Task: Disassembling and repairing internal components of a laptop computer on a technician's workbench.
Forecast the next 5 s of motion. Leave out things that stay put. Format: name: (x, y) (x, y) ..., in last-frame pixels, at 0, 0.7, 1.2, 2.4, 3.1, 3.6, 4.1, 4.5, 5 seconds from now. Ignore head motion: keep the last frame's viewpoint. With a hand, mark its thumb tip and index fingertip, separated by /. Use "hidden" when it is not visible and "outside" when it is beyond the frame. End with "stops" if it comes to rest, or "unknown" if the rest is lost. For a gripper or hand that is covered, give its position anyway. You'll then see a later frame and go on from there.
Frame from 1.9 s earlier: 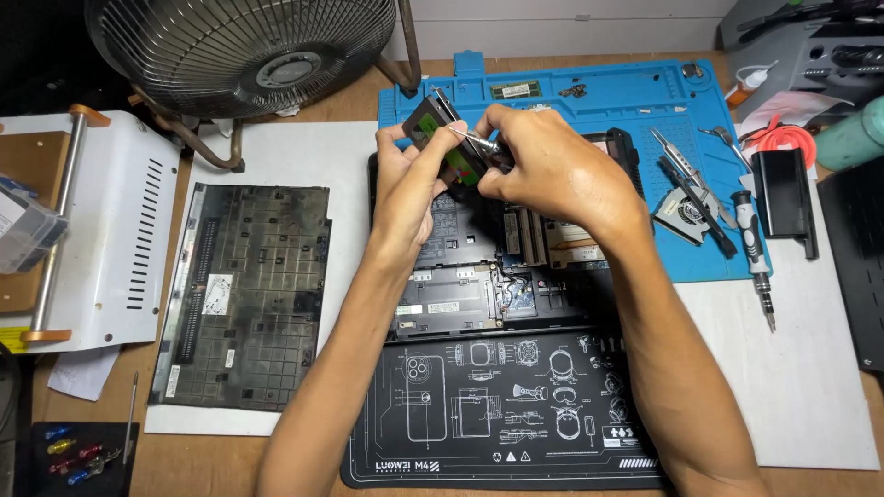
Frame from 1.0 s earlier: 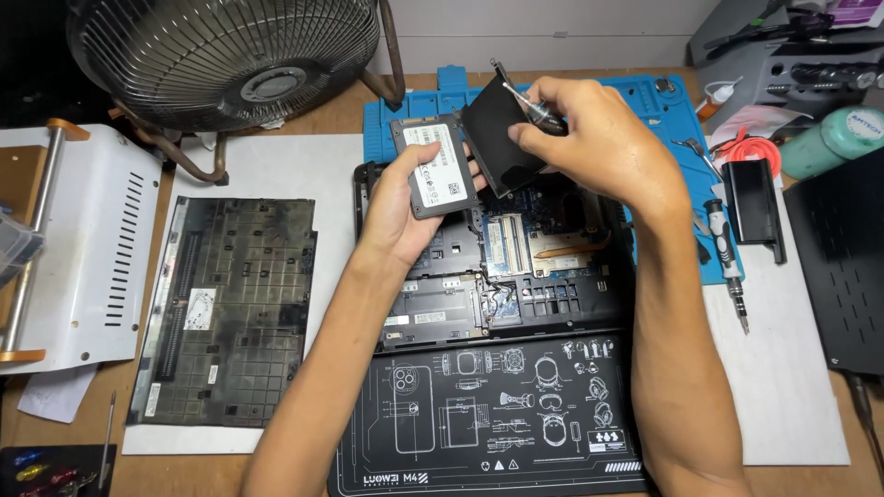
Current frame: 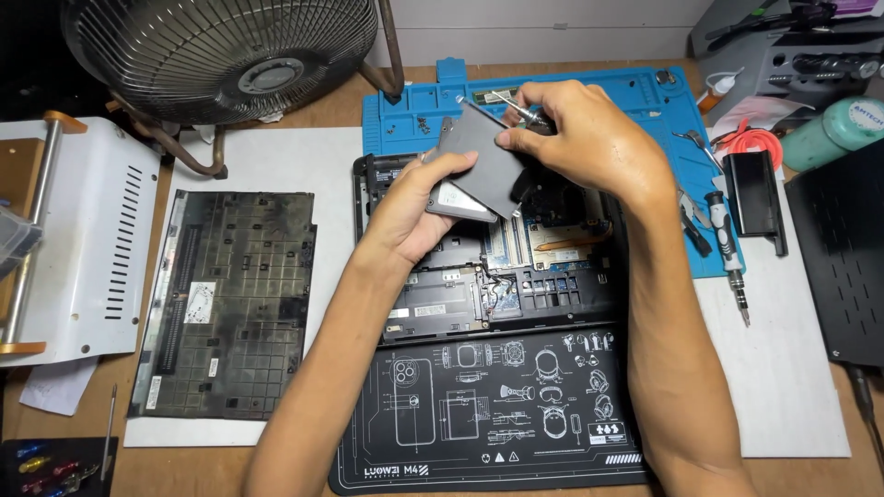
2.5-inch SSD with white label: (459, 202) (462, 135) (482, 136) (787, 266) (816, 288) (807, 274) (788, 272) (777, 277) (777, 277)
black drive caddy: (483, 159) (482, 171) (501, 173) (793, 300) (809, 314) (799, 299) (789, 299) (787, 320) (787, 320)
black and silver precision screwdriver: (532, 117) (503, 135) hidden (806, 287) (797, 293) (791, 297) (797, 288) (658, 209) (562, 246)
left hand: (475, 158)/(480, 143) (422, 115)/(478, 112) (422, 136)/(482, 120) (643, 241)/(663, 221) (727, 299)/(759, 281) (730, 297)/(755, 271) (628, 229)/(637, 197) (360, 168)/(376, 154) (370, 172)/(380, 159)
right hand: (502, 136)/(518, 141) (450, 163)/(504, 146) (457, 168)/(522, 153) (738, 288)/(807, 269) (769, 317)/(827, 298) (757, 301)/(828, 283) (742, 282)/(821, 265) (667, 224)/(658, 178) (548, 236)/(549, 232)

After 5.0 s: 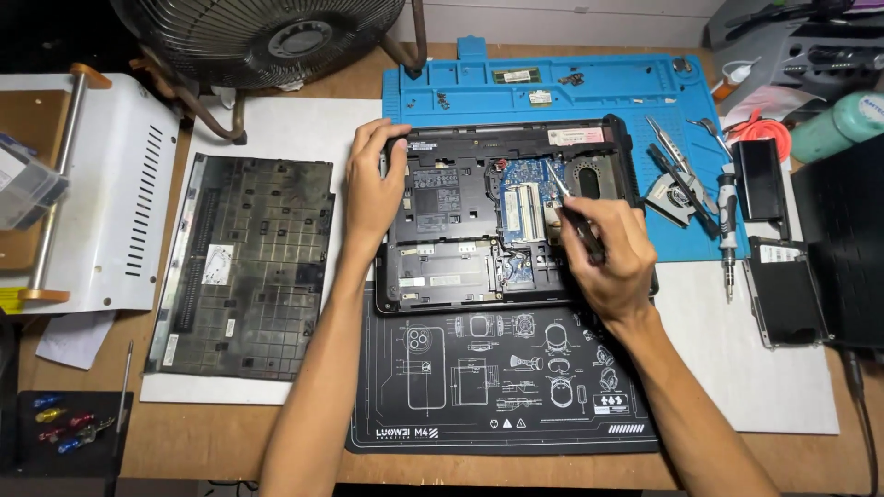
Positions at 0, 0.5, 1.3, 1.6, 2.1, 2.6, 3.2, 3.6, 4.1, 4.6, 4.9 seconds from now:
black and silver precision screwdriver: (580, 225) (579, 252) (589, 260) (586, 260) (581, 259) stops
thin black antenna wires: (507, 265) (507, 265) (509, 256) (500, 240) (494, 223) (482, 203) (496, 215) (491, 203) (490, 204) (452, 156) (466, 179)
left hand: (399, 140)/(410, 128) (441, 169)/(447, 154) (508, 258)/(508, 251) (499, 246)/(495, 237) (499, 238)/(499, 231) (495, 224)/(491, 219) (502, 225)/(500, 212) (500, 213)/(500, 212) (500, 215)/(499, 212) (478, 175)/(479, 178) (503, 208)/(490, 199)
right hand: (566, 215)/(569, 210) (561, 238)/(575, 236) (571, 245)/(583, 241) (569, 243)/(579, 239) (564, 243)/(573, 238) stops

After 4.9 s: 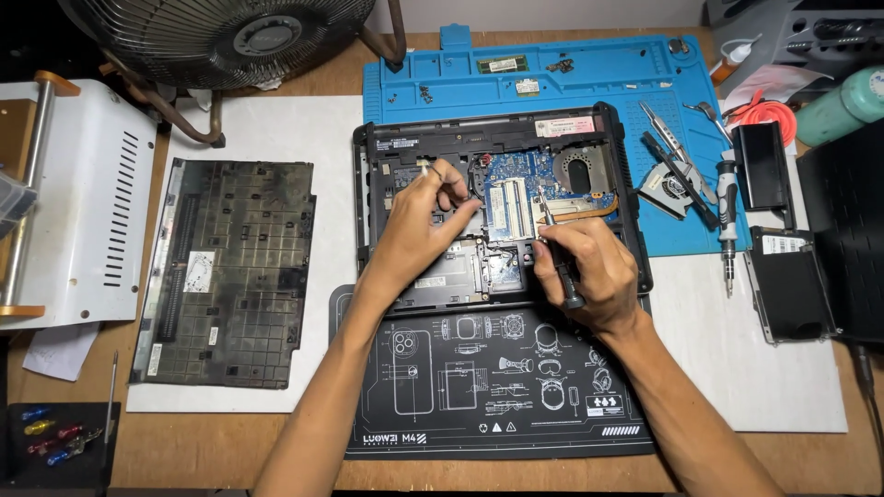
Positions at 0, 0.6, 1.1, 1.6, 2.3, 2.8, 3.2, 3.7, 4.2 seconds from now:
black and silver precision screwdriver: (558, 254) (561, 254) (558, 253) (563, 239) (544, 242) (553, 232) (559, 227) stops
thin black antenna wires: (439, 175) (464, 122) (455, 118) (475, 120) (491, 222) (497, 241) (517, 246) (510, 243) (494, 239)
left hand: (476, 205)/(462, 196) (471, 175)/(461, 174) (460, 157)/(454, 158) (476, 161)/(461, 193) (494, 206)/(482, 216) (493, 229)/(487, 232) (515, 276)/(499, 254) (503, 242)/(494, 244) (478, 246)/(473, 243)
right hand: (542, 241)/(546, 234) (543, 241)/(548, 233) (544, 243)/(548, 235) (529, 259)/(530, 239) (515, 268)/(527, 272) (525, 259)/(535, 265) (534, 251)/(543, 261) stops

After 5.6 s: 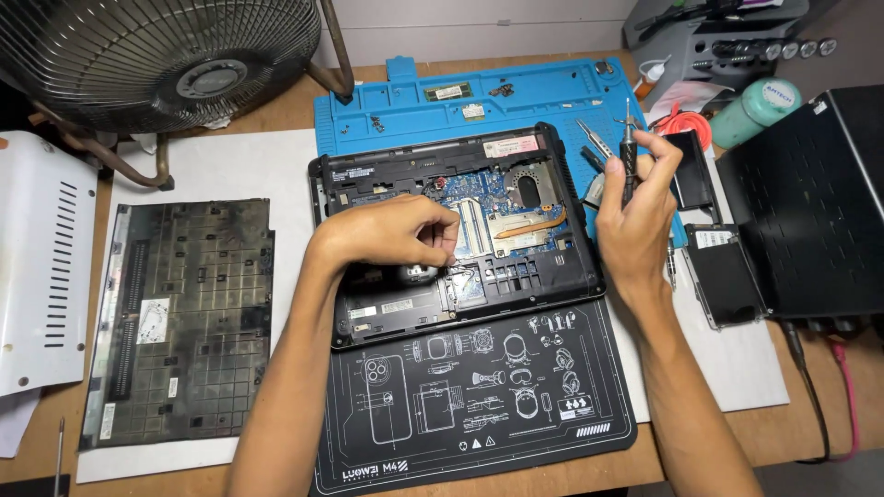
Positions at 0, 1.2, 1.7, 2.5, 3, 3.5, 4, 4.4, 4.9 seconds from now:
black and silver precision screwdriver: (628, 155) (575, 139) stops
metal tweezers: (599, 144) (598, 138) (625, 109) (475, 181) (469, 191) (483, 166) (474, 180) (480, 160) (481, 155)
thin black antenna wires: (454, 257) (448, 254) (437, 250) (429, 243) (427, 238) (423, 230) (417, 226) (418, 217) (415, 211)
left hand: (445, 262)/(443, 260) (443, 260)/(441, 258) (429, 250)/(420, 254) (415, 243)/(425, 248) (413, 237)/(423, 241) (409, 230)/(414, 233) (405, 222)/(406, 224) (412, 231)/(420, 216) (410, 211)/(399, 217)
right hand: (624, 162)/(638, 141) (598, 147)/(605, 145) (608, 74)/(617, 64) (470, 211)/(455, 197) (457, 218)/(453, 208) (472, 197)/(463, 184) (458, 209)/(453, 198) (453, 188)/(450, 174) (457, 184)/(455, 167)

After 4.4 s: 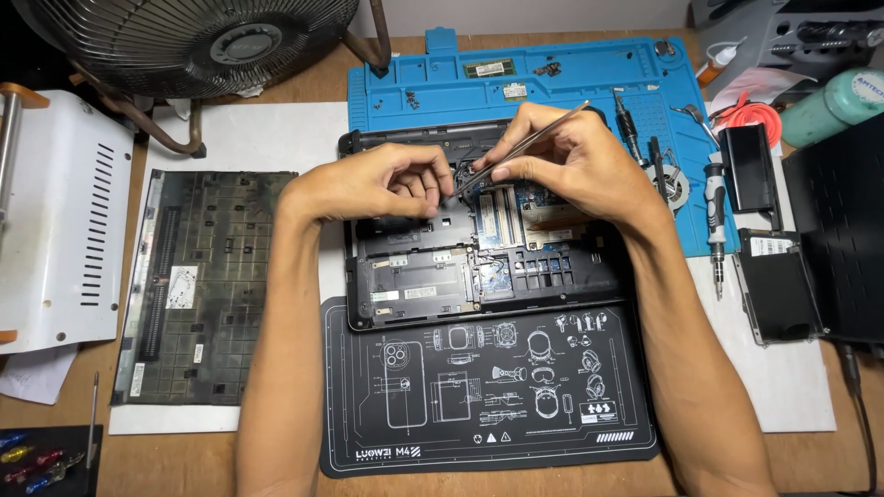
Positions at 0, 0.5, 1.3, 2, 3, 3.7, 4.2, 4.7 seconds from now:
metal tweezers: (522, 145) (523, 139) (518, 141) (556, 150) (510, 195) (502, 180) (513, 160) (503, 162)
thin black antenna wires: (447, 202) (445, 194) (450, 132) (459, 184) (451, 174) (449, 200) (446, 191) (442, 194)
left hand: (440, 217)/(450, 200) (440, 194)/(427, 201) (443, 176)/(440, 143) (447, 198)/(470, 189) (448, 190)/(458, 178) (451, 225)/(457, 201) (458, 200)/(454, 200) (449, 224)/(451, 206)
right hand: (488, 174)/(486, 158) (492, 169)/(491, 151) (479, 162)/(480, 153) (526, 187)/(518, 173) (482, 237)/(488, 230) (473, 208)/(476, 203) (478, 189)/(481, 185) (477, 187)/(478, 178)

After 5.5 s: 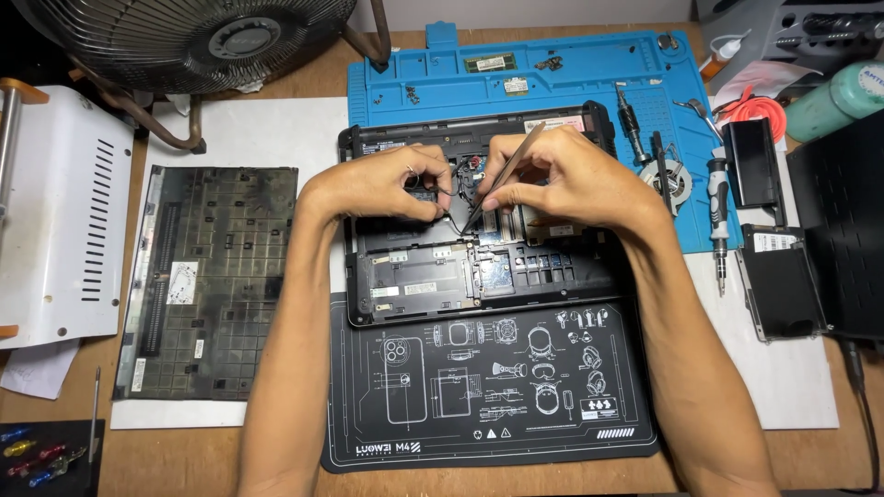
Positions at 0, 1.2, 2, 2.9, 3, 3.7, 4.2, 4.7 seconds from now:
metal tweezers: (504, 175) (522, 139) (545, 125) (563, 109) (567, 104) (689, 105) (674, 135) (681, 150)
thin black antenna wires: (437, 195) (434, 176) (442, 171) (438, 153) (436, 147) (436, 136) (443, 119) (442, 117)
left hand: (437, 220)/(444, 211) (458, 209)/(459, 192) (475, 230)/(440, 186) (441, 172)/(423, 178) (439, 173)/(425, 179) (460, 172)/(437, 179) (462, 163)/(428, 174) (460, 163)/(450, 176)
right hand: (478, 207)/(481, 200) (488, 165)/(490, 145) (512, 149)/(511, 145) (523, 133)/(525, 127) (531, 126)/(534, 119) (699, 129)/(692, 133) (676, 128)/(691, 122) (519, 149)/(513, 156)

